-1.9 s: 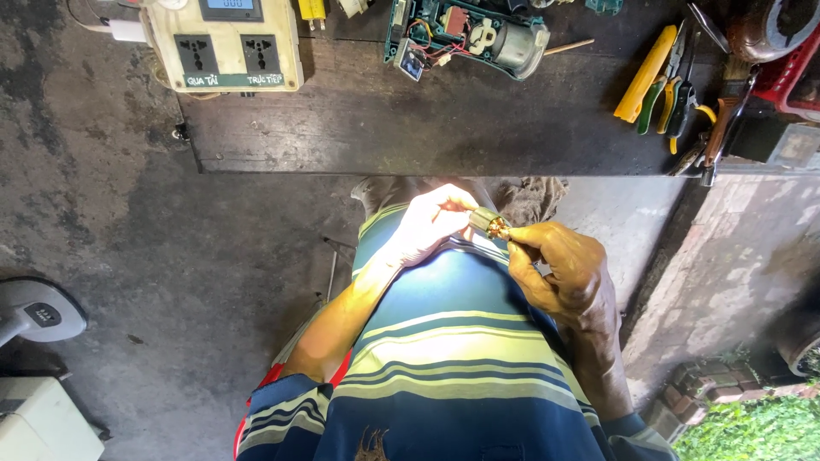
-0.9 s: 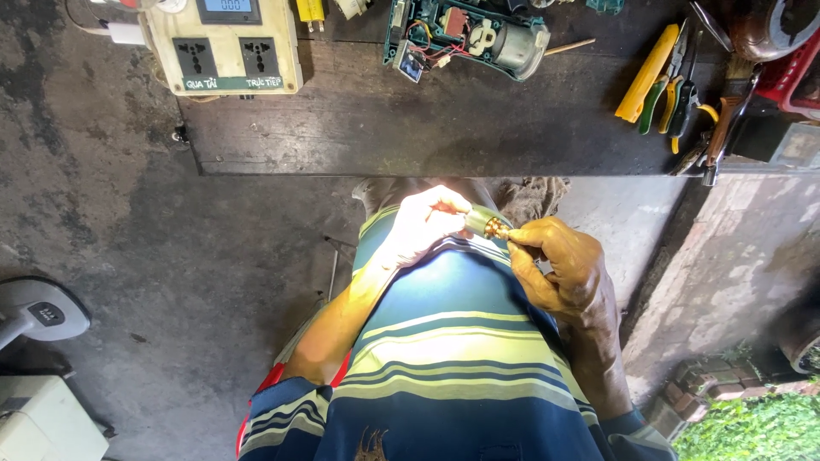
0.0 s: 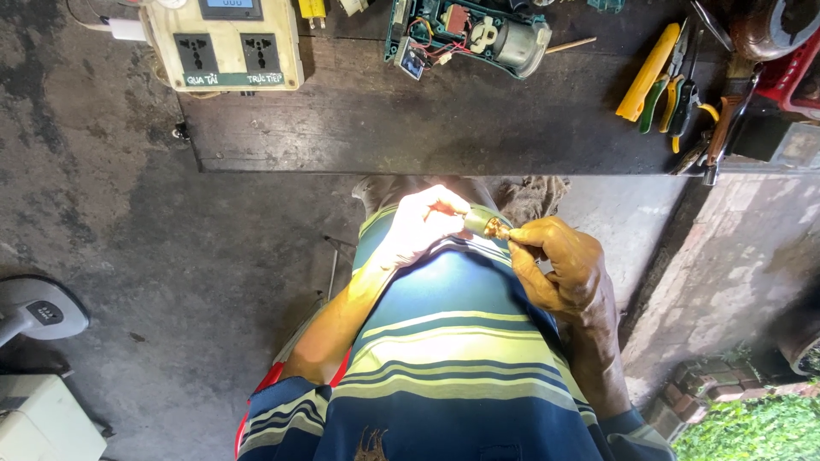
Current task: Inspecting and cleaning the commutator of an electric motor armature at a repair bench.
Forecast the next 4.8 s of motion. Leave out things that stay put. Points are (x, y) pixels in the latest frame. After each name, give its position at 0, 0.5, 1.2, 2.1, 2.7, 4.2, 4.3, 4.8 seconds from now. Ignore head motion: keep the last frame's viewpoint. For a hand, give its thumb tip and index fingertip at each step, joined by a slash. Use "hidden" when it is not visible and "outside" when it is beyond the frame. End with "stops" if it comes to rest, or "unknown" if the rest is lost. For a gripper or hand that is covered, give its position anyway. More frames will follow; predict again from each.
small motor armature with copper windings: (483, 223) (489, 223) (490, 222) (456, 210) (471, 190) (506, 167) (513, 165) (476, 142)
left hand: (466, 223)/(470, 210) (470, 223)/(474, 207) (464, 207)/(476, 208) (447, 239)/(453, 223) (463, 179)/(434, 195) (513, 170)/(489, 193) (526, 178)/(513, 188) (503, 174)/(499, 169)
right hand: (506, 243)/(511, 237) (511, 241)/(515, 238) (513, 239)/(517, 237) (468, 199)/(458, 190) (477, 178)/(467, 173) (512, 156)/(503, 145) (516, 155)/(507, 144) (462, 129)/(454, 117)

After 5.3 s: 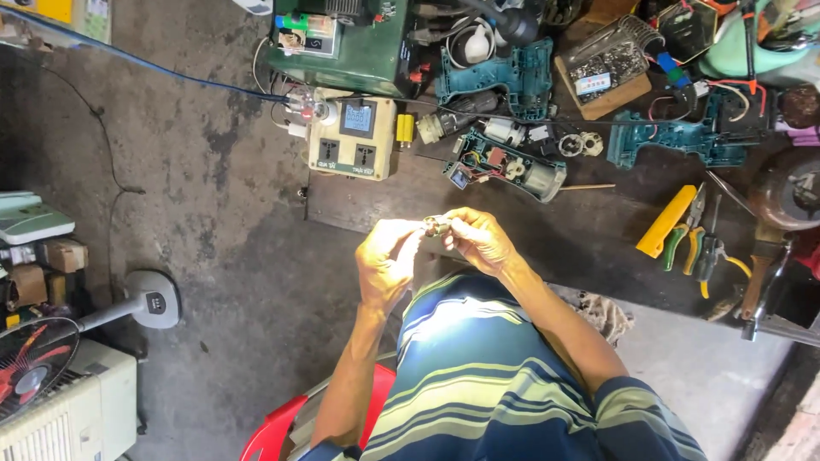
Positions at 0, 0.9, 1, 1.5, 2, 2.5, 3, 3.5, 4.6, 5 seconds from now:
small motor armature with copper windings: (437, 227) (428, 228) (428, 229) (429, 231) (429, 234) (428, 234) (429, 235) (433, 235) (446, 242) (450, 244)
left hand: (419, 231)/(422, 227) (412, 229)/(412, 226) (413, 228)/(411, 225) (406, 230)/(409, 226) (410, 234)/(408, 232) (408, 235)/(406, 236) (409, 236)/(407, 239) (411, 241)/(409, 238) (436, 261)/(440, 253) (439, 264)/(443, 255)
right hand: (450, 221)/(445, 216) (439, 217)/(436, 237) (440, 216)/(438, 239) (441, 215)/(441, 239) (442, 215)/(443, 243) (445, 216)/(447, 241) stops

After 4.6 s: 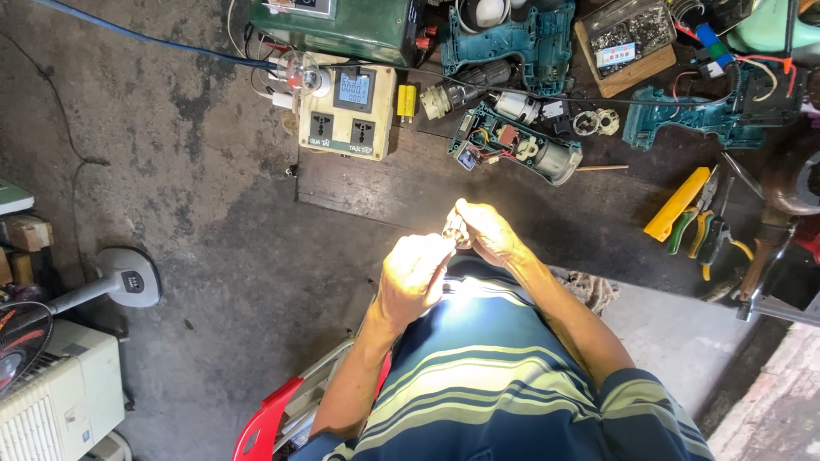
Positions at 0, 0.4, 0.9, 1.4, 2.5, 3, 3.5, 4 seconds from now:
right hand: (456, 200)/(455, 226) (463, 199)/(456, 221) (470, 199)/(458, 213) (470, 204)/(455, 214) (472, 207)/(461, 199) (469, 209)/(462, 193) (473, 206)/(470, 187) (473, 210)/(474, 189)

